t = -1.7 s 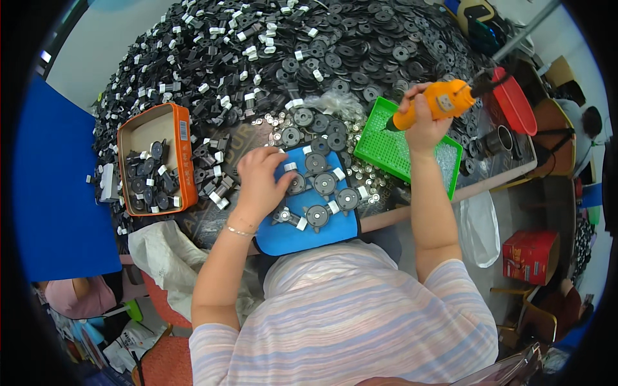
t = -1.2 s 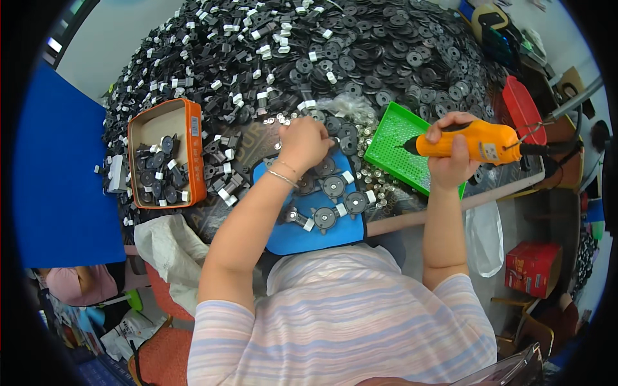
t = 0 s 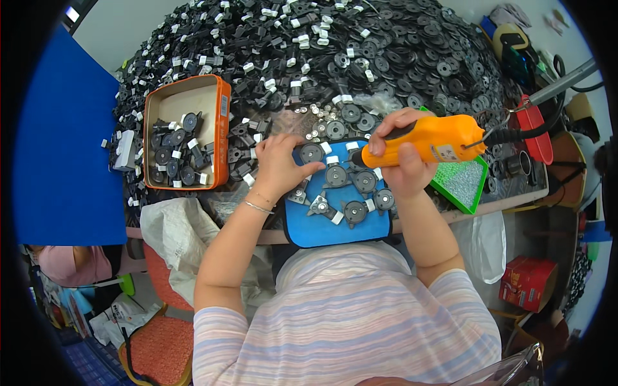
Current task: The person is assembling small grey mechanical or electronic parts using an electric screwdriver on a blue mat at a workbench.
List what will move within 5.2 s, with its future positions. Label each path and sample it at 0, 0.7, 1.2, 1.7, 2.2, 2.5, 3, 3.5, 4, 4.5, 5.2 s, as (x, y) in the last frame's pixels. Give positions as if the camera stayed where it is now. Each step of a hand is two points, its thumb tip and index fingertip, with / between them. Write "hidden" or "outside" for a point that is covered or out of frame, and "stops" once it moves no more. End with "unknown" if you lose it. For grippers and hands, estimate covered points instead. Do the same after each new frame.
orange electric screwdriver: (425, 141) (402, 131) (385, 122) (386, 117) (383, 117) (382, 117) (356, 113) (357, 107) (473, 129) (466, 123) (476, 133)
left hand: (318, 169)/(303, 145) (316, 169)/(307, 145) (319, 170)/(308, 147) (315, 167)/(302, 143) (315, 168)/(304, 145) (315, 170)/(307, 146) (318, 173)/(309, 149) (317, 173)/(308, 150) (322, 164)/(308, 147) (322, 164)/(307, 145) (361, 136)/(363, 115)
right hand: (396, 146)/(402, 121) (371, 136)/(375, 110) (355, 128)/(358, 105) (352, 124)/(357, 101) unknown

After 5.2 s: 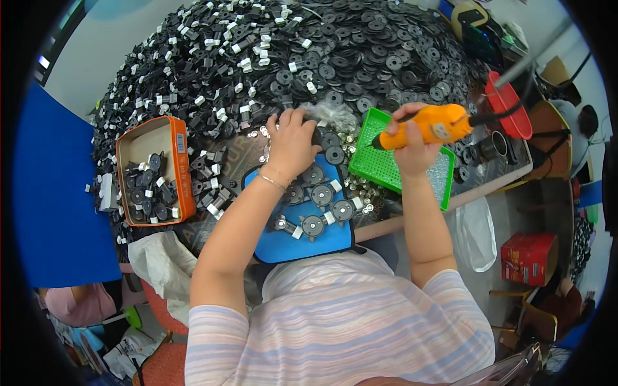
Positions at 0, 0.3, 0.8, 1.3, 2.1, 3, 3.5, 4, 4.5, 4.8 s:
orange electric screwdriver: (426, 127) (410, 114) (434, 154) (429, 180) (388, 196) (388, 195) (384, 194) (367, 198) (354, 210) (355, 214)
grey round cover disc: (315, 134) (313, 135) (303, 180) (303, 179) (277, 219) (276, 215) (282, 222) (284, 222) (289, 225) (289, 225)
left hand: (315, 149)/(313, 128) (311, 148)/(311, 128) (277, 193)/(276, 188) (310, 192)/(298, 169) (292, 221)/(268, 208) (281, 230)/(276, 206) (294, 230)/(273, 225) (296, 228)/(274, 226) (309, 228)/(292, 211) (301, 222)/(298, 220)
right hand: (402, 121)/(410, 108) (384, 113)/(390, 99) (423, 155)/(418, 130) (423, 184)/(415, 153) (380, 209)/(371, 172) (383, 210)/(372, 174) (379, 210)/(368, 174) (360, 215)/(348, 177) (351, 228)/(337, 188) (352, 237)/(337, 193)

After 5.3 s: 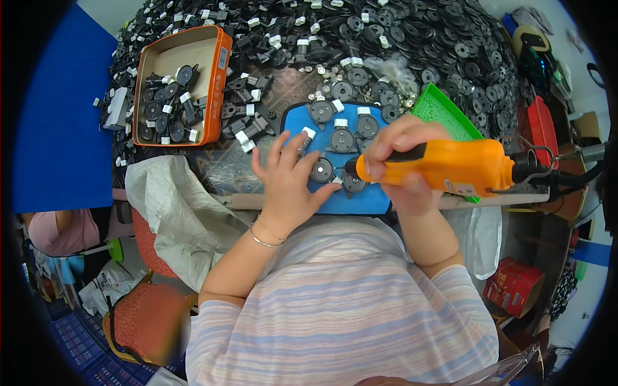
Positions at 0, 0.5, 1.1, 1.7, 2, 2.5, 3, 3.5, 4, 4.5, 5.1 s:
orange electric screwdriver: (435, 166) (392, 139) (397, 141) (489, 135) (498, 125) (490, 116) (505, 120) (499, 156) (492, 162) (460, 153) (418, 136)
grey round cover disc: (342, 91) (342, 91) (342, 91) (342, 91) (342, 91) (342, 91) (342, 91) (342, 91) (343, 89) (295, 147) (299, 150)
left hand: (335, 187)/(319, 158) (331, 182)/(314, 165) (334, 181)/(318, 164) (326, 184)/(312, 164) (323, 183)/(311, 161) (325, 182)/(311, 161) (322, 178)/(306, 151) (280, 104)/(278, 95) (345, 99)/(338, 81) (295, 160)/(301, 134) (302, 165)/(306, 133)
right hand: (403, 184)/(393, 139) (334, 160)/(338, 126) (361, 175)/(349, 134) (454, 124)/(460, 103) (482, 108)/(489, 102) (473, 98)/(481, 94) (495, 104)/(499, 98) (500, 160)/(493, 132) (489, 166)/(482, 136) (454, 163)/(440, 125) (392, 149)/(382, 109)

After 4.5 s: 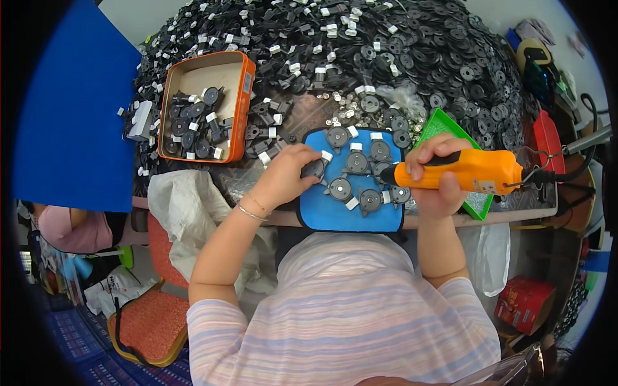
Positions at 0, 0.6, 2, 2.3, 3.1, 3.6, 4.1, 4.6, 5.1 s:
orange electric screwdriver: (458, 172) (419, 158) (406, 117) (495, 162) (518, 176) (517, 173) (518, 171) (515, 201) (497, 196)
grey round assembly with white clip: (400, 193) (400, 193) (400, 193) (400, 193) (401, 195) (405, 210) (412, 201) stops
left hand: (312, 181)/(318, 157) (319, 185)/(323, 156) (320, 182)/(318, 156) (318, 181)/(321, 159) (384, 202)/(407, 187) (398, 223)/(403, 199) (410, 217)/(409, 186) stops
right hand: (452, 181)/(440, 148) (396, 170)/(389, 136) (388, 140)/(366, 114) (500, 171)/(485, 140) (504, 162)/(513, 155) (498, 161)/(507, 152) (500, 160)/(509, 152) (499, 210)/(494, 180) (469, 206)/(465, 180)

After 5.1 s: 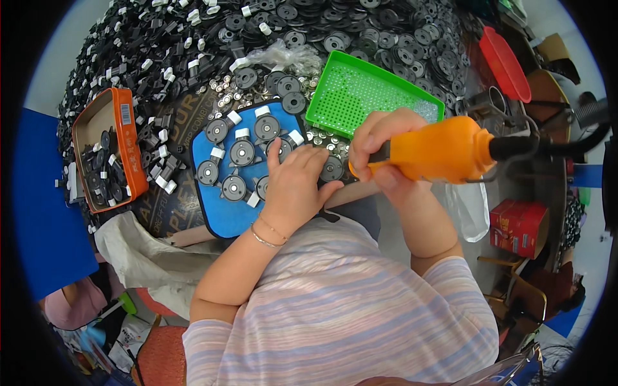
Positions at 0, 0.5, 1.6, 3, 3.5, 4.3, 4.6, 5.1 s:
orange electric screwdriver: (427, 152) (466, 105) (465, 107) (431, 127) (459, 101) (444, 108) (471, 128) (368, 156)
grey round assembly with white clip: (331, 169) (333, 169) (333, 167) (333, 165) (337, 163) (333, 156) stops
grey round assembly with white clip: (263, 187) (263, 187) (263, 187) (263, 187) (263, 187) (269, 186) (272, 186) (292, 186)
left hand: (336, 184)/(327, 154) (340, 184)/(328, 152) (340, 182)/(327, 151) (340, 181)/(328, 151) (342, 178)/(328, 146) (309, 193)/(291, 156) (289, 198)/(270, 173) (308, 203)/(286, 169)
right hand: (375, 182)/(367, 139) (448, 110)/(439, 80) (452, 114)/(432, 83) (418, 177)/(382, 140) (442, 114)/(425, 85) (413, 115)/(408, 93) (475, 149)/(441, 105) (326, 199)/(305, 150)

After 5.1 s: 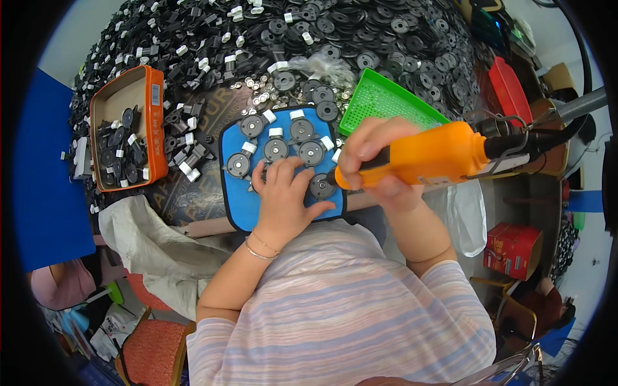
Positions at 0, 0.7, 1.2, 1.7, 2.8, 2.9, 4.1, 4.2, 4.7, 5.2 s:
orange electric screwdriver: (415, 158) (382, 147) (460, 108) (455, 103) (436, 178) (434, 179) (459, 103) (459, 103) (462, 101) (424, 141)
grey round assembly with white clip: (322, 186) (324, 187) (343, 188) (344, 181) stops
grey round assembly with white clip: (311, 152) (311, 152) (311, 152) (311, 152) (311, 152) (311, 152) (315, 151) (315, 152) (325, 172) (327, 170)
left hand: (330, 206)/(313, 171) (327, 199)/(316, 176) (341, 205)/(334, 175) (344, 196)/(336, 169) (344, 197)/(340, 169) (344, 197)/(340, 170) (310, 172)/(311, 139) (310, 171)/(311, 139) (323, 188)/(322, 160) (328, 186)/(324, 157)
right hand: (382, 189)/(361, 149) (361, 198)/(324, 158) (439, 99)/(442, 86) (432, 93)/(435, 81) (412, 209)/(392, 170) (410, 210)/(390, 170) (438, 93)/(445, 83) (437, 92)/(443, 81) (445, 93)/(446, 83) (395, 163)/(374, 126)

